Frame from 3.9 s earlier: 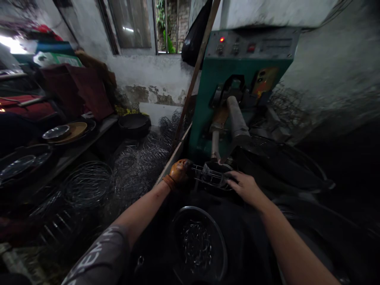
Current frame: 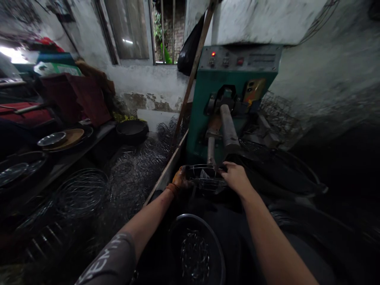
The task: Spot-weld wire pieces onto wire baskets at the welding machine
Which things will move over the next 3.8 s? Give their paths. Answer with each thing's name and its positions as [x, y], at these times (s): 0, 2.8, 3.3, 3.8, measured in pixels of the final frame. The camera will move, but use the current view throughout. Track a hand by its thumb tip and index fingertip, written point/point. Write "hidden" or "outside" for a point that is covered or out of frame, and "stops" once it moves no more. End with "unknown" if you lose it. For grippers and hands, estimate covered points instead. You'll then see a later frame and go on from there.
round wire basket: [205, 177] [214, 178] [204, 175] [208, 177]
left hand: [196, 181]/[191, 167] [200, 179]/[198, 169] unknown
right hand: [219, 170]/[217, 168] [230, 176]/[226, 172] [220, 170]/[216, 167] [229, 170]/[225, 166]

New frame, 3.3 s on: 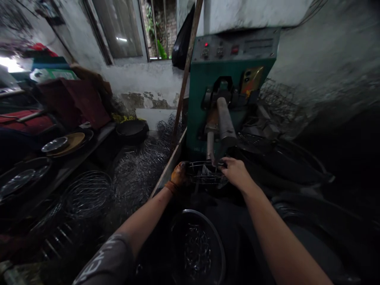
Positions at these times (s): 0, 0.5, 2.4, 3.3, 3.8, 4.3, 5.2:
round wire basket: [204, 172] [208, 173] [213, 186] [212, 175] [212, 177] [210, 177] hidden
right hand: [220, 166]/[215, 163] [229, 165]/[225, 161] [221, 178]/[220, 181] [220, 160]/[220, 161] [220, 159]/[221, 160] [232, 160]/[232, 159] [237, 181]/[237, 179]

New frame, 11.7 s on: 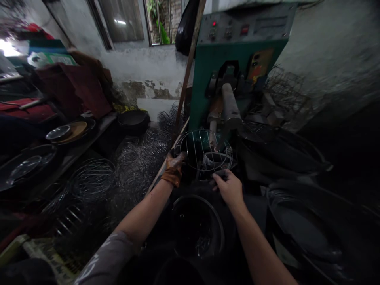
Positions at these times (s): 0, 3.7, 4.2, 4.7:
right hand: [211, 172]/[215, 176] [186, 243]/[178, 236] unknown

